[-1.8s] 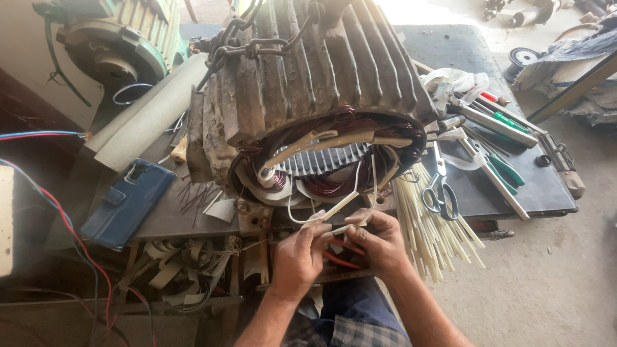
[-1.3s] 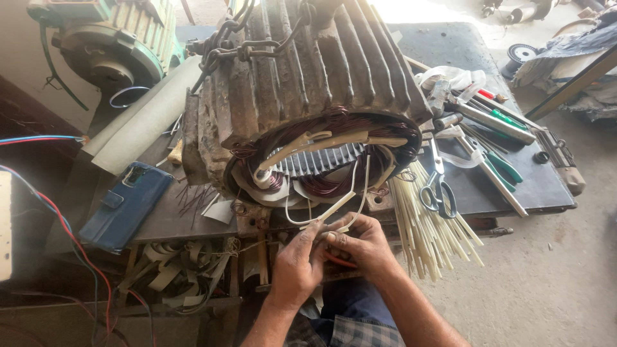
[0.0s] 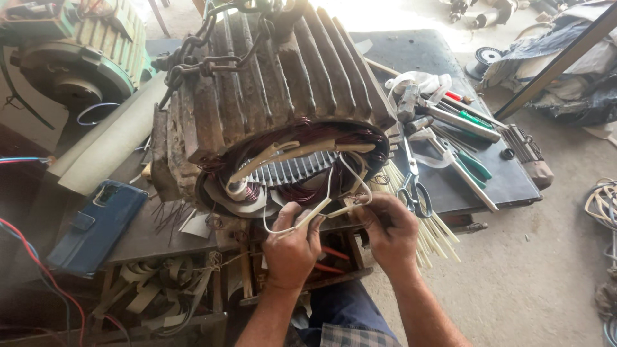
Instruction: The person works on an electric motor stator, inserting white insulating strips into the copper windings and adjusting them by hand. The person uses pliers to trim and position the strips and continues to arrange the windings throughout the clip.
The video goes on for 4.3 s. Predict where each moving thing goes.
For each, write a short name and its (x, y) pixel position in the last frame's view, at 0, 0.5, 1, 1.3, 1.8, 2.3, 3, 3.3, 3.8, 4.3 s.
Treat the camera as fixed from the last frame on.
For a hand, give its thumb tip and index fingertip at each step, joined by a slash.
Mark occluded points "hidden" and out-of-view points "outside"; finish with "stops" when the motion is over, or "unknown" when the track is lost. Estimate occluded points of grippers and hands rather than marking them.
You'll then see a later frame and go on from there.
white lead wire with cream sleeve: (344, 210) (354, 191) (356, 192) (357, 185) (356, 178) (359, 176) (361, 176) stops
white lead wire with cream sleeve: (313, 212) (313, 212) (313, 212) (313, 212) (313, 212) (313, 212) (313, 212) (313, 212) (336, 195) (286, 229)
left hand: (320, 219)/(312, 212) (321, 209)/(314, 210) (358, 224)/(339, 204) (373, 190)/(348, 163) (365, 178)/(348, 162) (366, 180)/(350, 165) (363, 170)/(354, 161) (360, 172)/(358, 162) (352, 196)/(340, 166) (348, 196)/(350, 169)
right hand: (360, 213)/(362, 205) (349, 198)/(359, 195) (350, 207)/(359, 200) (352, 205)/(358, 200) (349, 205)/(367, 189) (348, 201)/(360, 185) (353, 200)/(362, 185) (348, 201)/(355, 187) (386, 194)/(404, 178) (359, 162)/(391, 135)

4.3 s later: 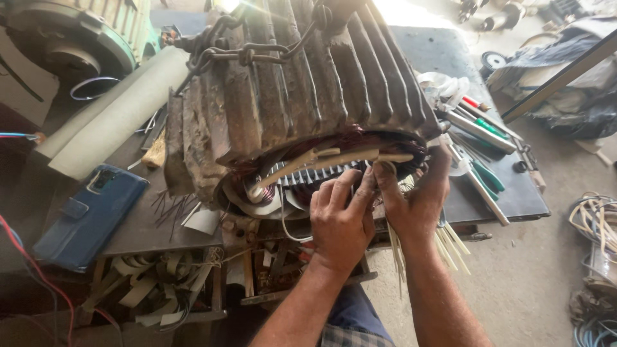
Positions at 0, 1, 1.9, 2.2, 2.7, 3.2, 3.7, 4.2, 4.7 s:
white lead wire with cream sleeve: (301, 239) (353, 205) (343, 214) (346, 229) (324, 242) (309, 246) (299, 246) stops
left hand: (365, 200)/(370, 172) (352, 228)/(342, 192) (336, 205)/(324, 178) (330, 265)/(306, 229) (308, 263)/(305, 241) (296, 255)/(296, 243) (295, 255)/(297, 229) (291, 251)/(296, 228) (297, 258)/(298, 227)
right hand: (381, 164)/(419, 137) (364, 193)/(433, 145) (371, 174)/(434, 144) (408, 211)/(431, 193) (347, 238)/(335, 219) (331, 239)/(313, 229) (312, 247)/(304, 234) (310, 248)/(308, 236) (317, 245)/(314, 236)

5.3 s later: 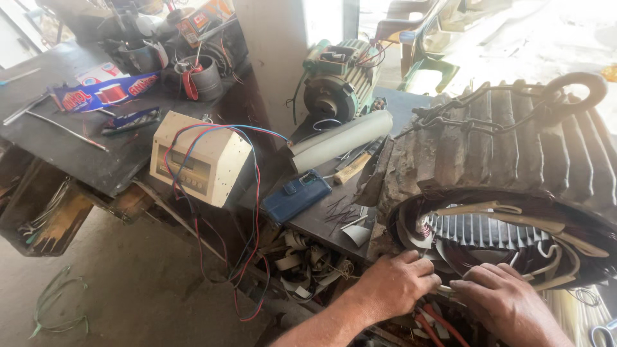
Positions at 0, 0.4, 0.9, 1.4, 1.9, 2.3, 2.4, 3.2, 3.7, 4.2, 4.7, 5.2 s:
white lead wire with cream sleeve: (444, 290) (473, 283) (460, 278) (438, 269) (433, 272) (436, 274) (438, 274) (467, 280) (486, 278) (478, 274) (479, 271) (511, 271)
left hand: (428, 285)/(433, 282) (454, 305)/(460, 275) (432, 279)/(448, 270) (418, 275)/(428, 258) (421, 270)/(419, 248) (423, 273)/(422, 255) (423, 276)/(422, 258) (453, 278)/(446, 271) (471, 271)/(468, 254) (455, 270)/(460, 264) (463, 265)/(462, 257) (524, 276)/(517, 246)
right hand: (458, 298)/(447, 277) (468, 330)/(469, 309) (494, 300)/(484, 274) (486, 294)/(479, 272) (458, 280)/(471, 271) (462, 287)/(469, 278) (468, 299)/(475, 292) (496, 287)/(493, 283) (501, 276)/(522, 276) (499, 273)/(520, 274) (499, 271)/(519, 276) (503, 280)/(535, 279)

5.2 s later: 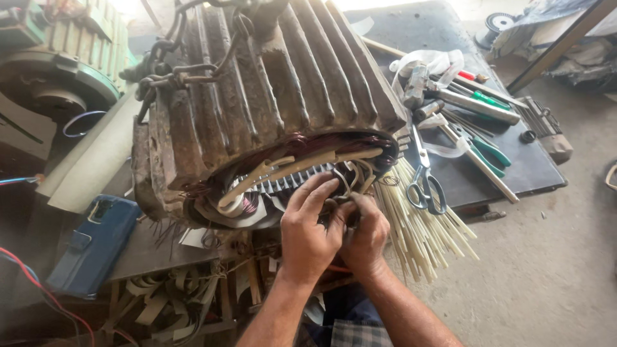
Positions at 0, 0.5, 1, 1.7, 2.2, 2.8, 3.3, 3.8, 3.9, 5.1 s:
white lead wire with cream sleeve: (340, 198) (353, 193) (355, 195) (356, 184) (362, 182) (363, 182) (365, 182) (341, 198) stops
left hand: (348, 201)/(333, 176) (347, 193)/(342, 170) (344, 188)/(348, 177) (348, 196)/(342, 176) (351, 187)/(349, 166) (349, 188)/(351, 169) (365, 195)/(362, 169) (278, 294)/(274, 281) (272, 301)/(269, 290) unknown
right hand: (339, 207)/(358, 197) (341, 204)/(362, 193) (343, 205)/(358, 188) (366, 211)/(382, 194) (359, 166)/(406, 124) (362, 160)/(398, 128) (377, 169)/(407, 138) (387, 242)/(392, 240) (366, 252)/(371, 247) (306, 244)/(317, 220)

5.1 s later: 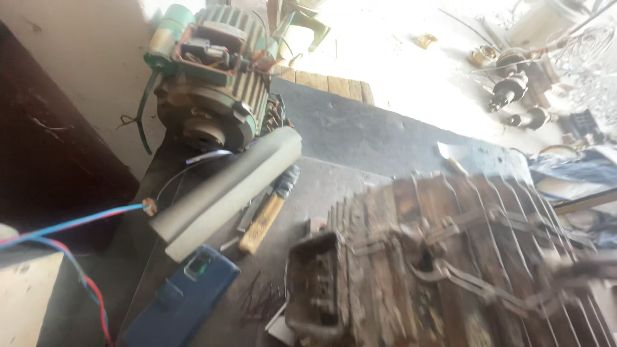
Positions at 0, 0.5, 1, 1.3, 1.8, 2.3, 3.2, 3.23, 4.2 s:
right hand: (405, 335)/(419, 309) (412, 337)/(428, 314) (442, 337)/(447, 319) (461, 344)/(454, 342) outside outside outside outside outside

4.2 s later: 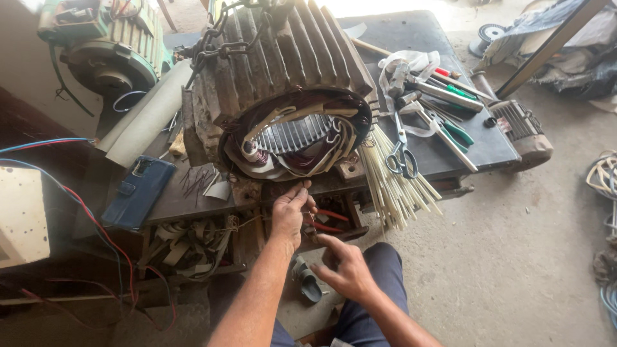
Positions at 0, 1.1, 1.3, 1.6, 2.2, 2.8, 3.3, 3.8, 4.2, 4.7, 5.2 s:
thin binding string with wire needle: (310, 216) (302, 209) (303, 203) (304, 213) (305, 215) (312, 206) (314, 231) (306, 195) (310, 213) (301, 206) (309, 202)
left hand: (305, 189)/(311, 183) (295, 227)/(316, 232) (293, 240)/(316, 236) (298, 239)/(312, 240) (315, 249)/(312, 261) (305, 180)/(315, 181) (307, 182)/(312, 171) (309, 220)/(317, 211) (316, 249)/(325, 247) (289, 209)/(292, 200) (308, 186)/(315, 181)
right hand: (317, 267)/(320, 239) (310, 187)/(305, 189) (312, 210)/(305, 209) (316, 221)/(306, 222) (305, 189)/(302, 185) (320, 227)/(312, 224) (314, 301)/(311, 303) (309, 191)/(310, 186) (307, 182)/(305, 180) (310, 205)/(300, 198) (318, 301)/(309, 297)

